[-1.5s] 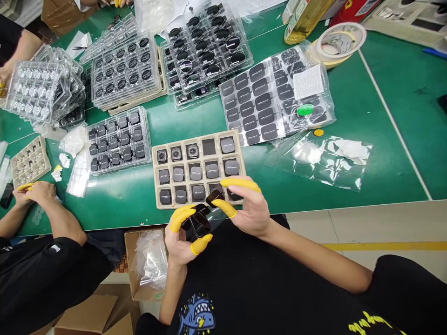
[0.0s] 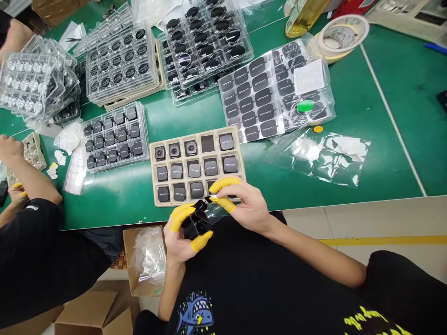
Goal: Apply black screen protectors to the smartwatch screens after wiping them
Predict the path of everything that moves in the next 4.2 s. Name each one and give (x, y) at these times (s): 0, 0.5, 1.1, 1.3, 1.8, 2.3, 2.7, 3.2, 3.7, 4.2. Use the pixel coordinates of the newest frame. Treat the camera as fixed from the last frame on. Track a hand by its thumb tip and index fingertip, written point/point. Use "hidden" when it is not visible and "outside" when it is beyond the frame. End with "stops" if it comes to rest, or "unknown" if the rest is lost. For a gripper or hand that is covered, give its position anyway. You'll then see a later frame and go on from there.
black square smartwatch: (200, 223) (193, 222) (184, 217) (193, 207) (198, 203) (195, 202) (196, 203) (195, 203) (194, 204) (191, 206)
black screen protector: (213, 198) (211, 199) (233, 207) (246, 193) (199, 205) (191, 204) stops
clear backing strip with black protectors: (208, 212) (205, 225) (201, 221) (205, 211) (190, 203) (185, 203) (185, 204) (184, 204) (199, 223) (202, 225)
left hand: (212, 230)/(193, 209) (200, 237)/(188, 210) (190, 230)/(181, 205) (201, 222)/(188, 196) (209, 216)/(192, 190) (207, 220)/(188, 191) (205, 220)/(190, 191) (204, 219)/(187, 192) (202, 219)/(188, 192) (200, 224)/(188, 196)
right hand: (213, 197)/(213, 199) (213, 201)/(209, 204) (242, 209)/(243, 209) (257, 193)/(259, 191) (203, 198)/(206, 198) (193, 197)/(199, 198) (192, 197)/(198, 197) (191, 197)/(197, 198) (188, 197)/(197, 199) (189, 200)/(193, 194)

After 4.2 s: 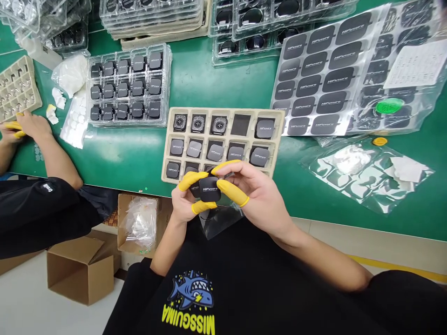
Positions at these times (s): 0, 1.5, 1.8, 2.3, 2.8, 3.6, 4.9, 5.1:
black square smartwatch: (210, 190) (208, 196) (213, 196) (208, 186) (207, 183) (239, 125) stops
black square smartwatch: (219, 125) (219, 125) (219, 125) (219, 125) (219, 125) (219, 125) (212, 185) (204, 193)
black screen protector: (210, 190) (208, 196) (213, 196) (208, 186) (207, 183) (239, 125) stops
clear backing strip with black protectors: (215, 213) (208, 217) (213, 216) (214, 208) (213, 205) (211, 189) (209, 204) (195, 208)
left hand: (214, 211)/(205, 177) (214, 220)/(205, 183) (218, 219)/(210, 183) (207, 205)/(205, 177) (203, 201)/(206, 174) (199, 187)/(200, 176) (209, 197)/(206, 179) (203, 203)/(204, 189)
right hand: (217, 184)/(216, 177) (213, 214)/(207, 194) (206, 193)/(214, 193) (211, 167)/(215, 183) (209, 174)/(212, 181) (240, 131)/(240, 124) (208, 201)/(207, 184) (210, 205)/(212, 188)

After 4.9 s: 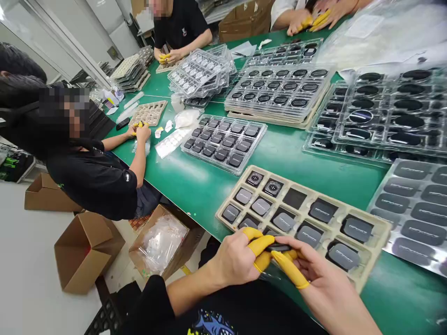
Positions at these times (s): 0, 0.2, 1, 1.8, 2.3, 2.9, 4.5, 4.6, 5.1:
black square smartwatch: (278, 248) (267, 248) (268, 282) (279, 264) (302, 264) (312, 260) (293, 240) (292, 240) (287, 236)
clear backing strip with black protectors: (269, 265) (254, 259) (259, 292) (325, 303) (345, 286) (351, 275) (285, 230) (284, 231) (307, 261)
small white wiping cloth: outside outside outside outside outside hidden (312, 242) (331, 257) (314, 236)
left hand: (272, 258)/(273, 238) (268, 259)/(271, 247) outside/(286, 284) (286, 285)/(285, 248) (312, 299)/(312, 251) (315, 290)/(325, 245) (301, 255)/(296, 226) (296, 252)/(292, 223) (300, 258)/(298, 223)
right hand: (272, 261)/(272, 243) (274, 266)/(277, 251) (290, 304)/(281, 285) outside outside unknown

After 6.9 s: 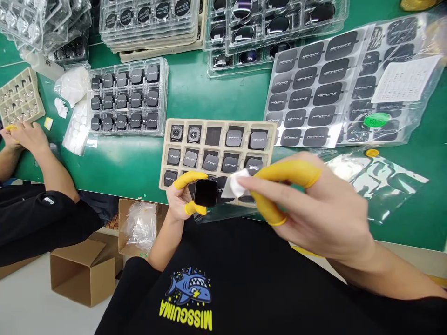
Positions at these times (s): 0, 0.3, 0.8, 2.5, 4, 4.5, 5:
black square smartwatch: (205, 193) (207, 193) (207, 195) (204, 197) (184, 200) (123, 198) (136, 184)
clear backing strip with black protectors: (223, 200) (223, 203) (225, 201) (219, 200) (197, 203) (129, 191) (141, 182)
small white wiping cloth: (238, 183) (225, 180) (241, 183) (238, 197) (176, 163) (39, 90) (33, 77)
left hand: (207, 214)/(201, 177) (208, 217)/(202, 179) (207, 216)/(201, 180) (204, 217)/(201, 181) (182, 222)/(187, 186) (118, 209)/(128, 189) (131, 192)/(138, 181)
right hand: (256, 184)/(233, 182) (239, 184)/(218, 182) (258, 183)/(233, 180) (249, 202)/(229, 206) (186, 156)/(165, 160) (35, 84)/(36, 87) (19, 68)/(37, 76)

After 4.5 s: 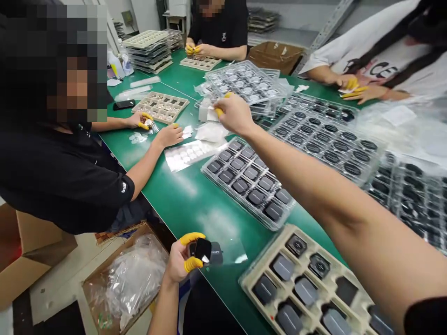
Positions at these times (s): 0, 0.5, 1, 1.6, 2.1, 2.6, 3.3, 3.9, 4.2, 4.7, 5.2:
black square smartwatch: (203, 250) (206, 236) (206, 236) (206, 233) (209, 255) outside outside outside outside outside outside
clear backing strip with black protectors: (220, 253) (218, 242) (217, 235) (218, 231) (228, 258) outside outside outside outside outside outside
small white wiping cloth: (214, 114) (206, 100) (205, 103) (202, 95) (274, 255) outside outside hidden outside hidden outside
left hand: (202, 268)/(205, 239) (204, 244)/(201, 228) (207, 248)/(201, 229) (205, 244)/(202, 227) (206, 276)/(209, 240) outside/(275, 323) outside/(331, 331) outside outside outside/(377, 332) outside
right hand: (219, 110)/(213, 110) (204, 91)/(210, 103) (200, 99)/(203, 101) (201, 93)/(203, 98) (280, 259)/(265, 256) outside outside unknown

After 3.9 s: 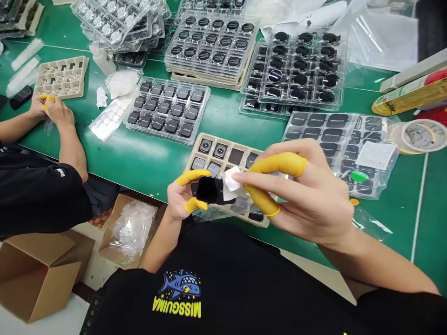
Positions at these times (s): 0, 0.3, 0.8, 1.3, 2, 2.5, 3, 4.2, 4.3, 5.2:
black square smartwatch: (207, 190) (215, 185) (210, 181) (210, 181) (217, 185) (214, 186) (244, 207) (261, 199) (264, 196) (234, 181)
clear backing strip with black protectors: (222, 201) (223, 203) (229, 188) (224, 201) (234, 197) (229, 196) (263, 219) (281, 215) (284, 212) (249, 194)
small white wiping cloth: (232, 182) (220, 178) (261, 175) (218, 179) (236, 170) (245, 193) (320, 214) (347, 203) stops
left hand: (207, 207)/(204, 173) (219, 202)/(214, 169) (211, 199)/(207, 167) (220, 200)/(215, 168) (217, 202)/(215, 172) (215, 203)/(210, 172) (244, 230)/(238, 190) (261, 217)/(257, 187) (263, 215)/(260, 183) (240, 188)/(225, 166)
right hand: (243, 181)/(227, 179) (232, 180)/(215, 180) (274, 180)/(253, 179) (232, 181)/(214, 180) (250, 173)/(232, 172) (264, 198)/(243, 201) (324, 215)/(310, 212) unknown

